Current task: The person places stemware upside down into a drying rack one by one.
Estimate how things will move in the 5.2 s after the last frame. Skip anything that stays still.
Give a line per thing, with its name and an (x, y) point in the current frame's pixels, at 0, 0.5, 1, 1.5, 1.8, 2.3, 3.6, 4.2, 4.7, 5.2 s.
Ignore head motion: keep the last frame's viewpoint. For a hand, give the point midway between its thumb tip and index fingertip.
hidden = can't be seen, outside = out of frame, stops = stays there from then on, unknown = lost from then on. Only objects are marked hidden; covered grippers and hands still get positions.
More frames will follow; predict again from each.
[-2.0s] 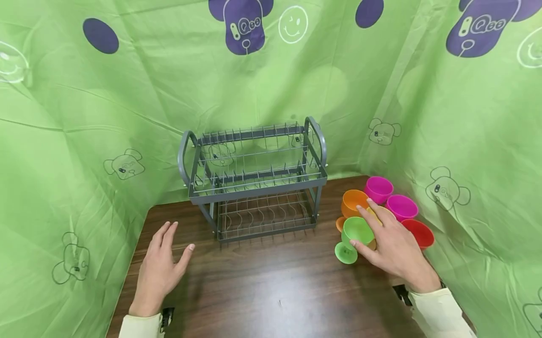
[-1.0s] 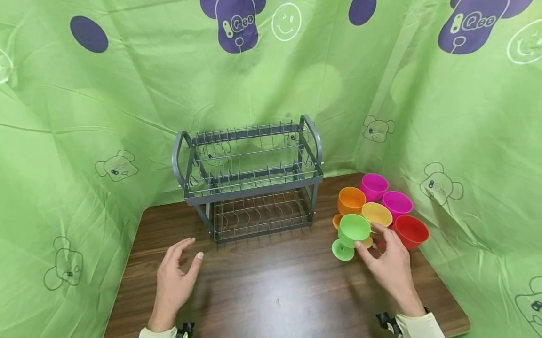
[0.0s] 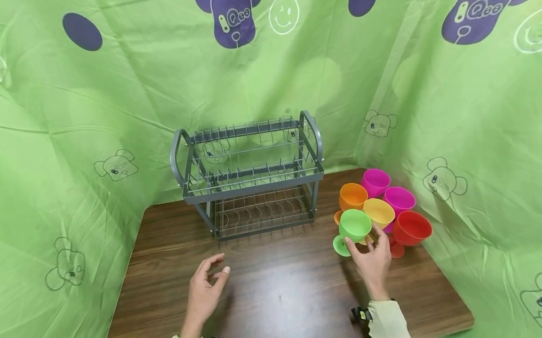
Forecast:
green plastic goblet: (352, 230) (350, 229) (348, 230) (336, 232) (324, 236) (311, 245) (282, 271) (280, 269) (280, 261) (283, 259)
left hand: (224, 264) (233, 271) (234, 272) (232, 270) (239, 269) (252, 269) (269, 274) (266, 272) stops
right hand: (360, 234) (355, 233) (353, 235) (342, 237) (329, 240) (312, 250) (278, 281) (278, 279) (292, 264) (301, 259)

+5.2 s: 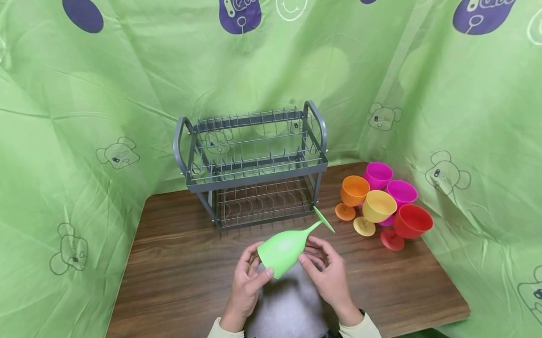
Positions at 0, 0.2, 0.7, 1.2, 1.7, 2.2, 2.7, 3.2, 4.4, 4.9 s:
green plastic goblet: (286, 250) (289, 253) (293, 256) (291, 256) (289, 253) (293, 229) (283, 197) (254, 163) (203, 132) (203, 138)
left hand: (267, 259) (270, 261) (276, 263) (274, 262) (271, 260) (254, 255) (226, 245) (204, 230) (197, 200) (197, 200)
right hand: (303, 250) (303, 250) (304, 254) (301, 254) (299, 250) (304, 229) (291, 194) (259, 155) (199, 125) (200, 133)

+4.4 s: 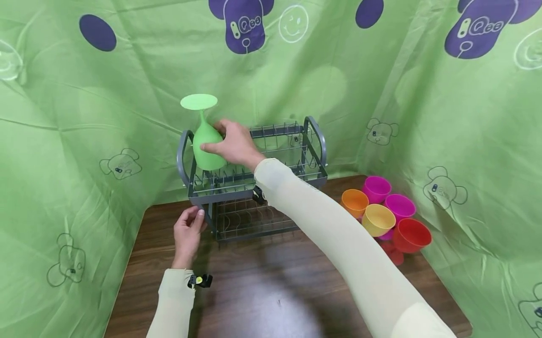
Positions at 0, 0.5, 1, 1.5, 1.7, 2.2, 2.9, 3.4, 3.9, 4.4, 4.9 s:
left hand: (198, 210) (199, 210) (199, 210) (198, 212) (199, 216) (214, 234) (224, 247) (225, 250) (224, 255) (224, 259) (227, 260)
right hand: (204, 137) (204, 144) (204, 143) (210, 145) (230, 162) (300, 206) (342, 223) (376, 230) (385, 231) (382, 227) (380, 226)

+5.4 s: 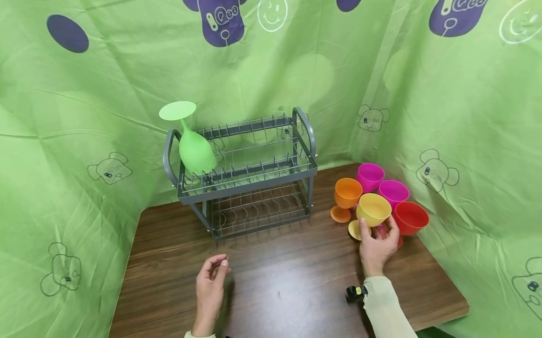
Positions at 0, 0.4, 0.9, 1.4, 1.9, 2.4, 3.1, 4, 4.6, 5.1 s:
yellow plastic goblet: (372, 213) (360, 218) (336, 220) (316, 225) (295, 236) (287, 246) (277, 249) (271, 244) stops
left hand: (223, 261) (224, 262) (229, 262) (242, 259) (257, 258) (265, 256) (263, 259) (253, 255) stops
right hand: (376, 218) (365, 224) (345, 226) (323, 231) (300, 241) (287, 249) (276, 261) (293, 245) (285, 244) (285, 243)

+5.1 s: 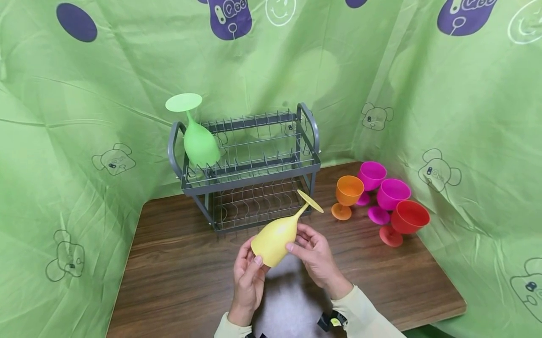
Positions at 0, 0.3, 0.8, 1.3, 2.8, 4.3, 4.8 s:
yellow plastic goblet: (277, 238) (276, 237) (273, 227) (258, 190) (237, 136) stops
left hand: (258, 248) (257, 248) (235, 243) (202, 225) (195, 206) (206, 224) (214, 238)
right hand: (287, 238) (286, 236) (282, 224) (265, 186) (234, 132) (303, 158) (351, 205)

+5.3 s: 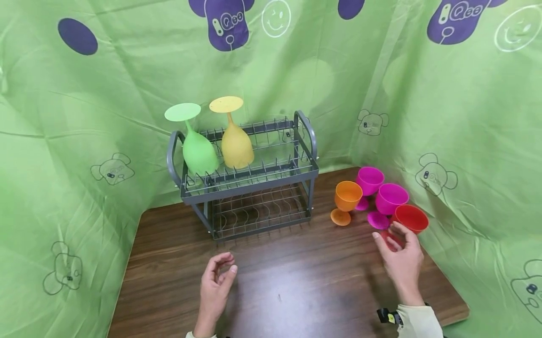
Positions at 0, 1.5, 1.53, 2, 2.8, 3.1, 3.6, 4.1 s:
red plastic goblet: (410, 221) (408, 223) (408, 223) (407, 225) (330, 229) (305, 238) (285, 253) (278, 258)
left hand: (230, 263) (243, 274) (243, 274) (244, 272) (249, 269) (256, 266) (262, 261) (264, 263)
right hand: (386, 230) (413, 226) (414, 226) (413, 228) (331, 236) (305, 243) (282, 260) (274, 270)

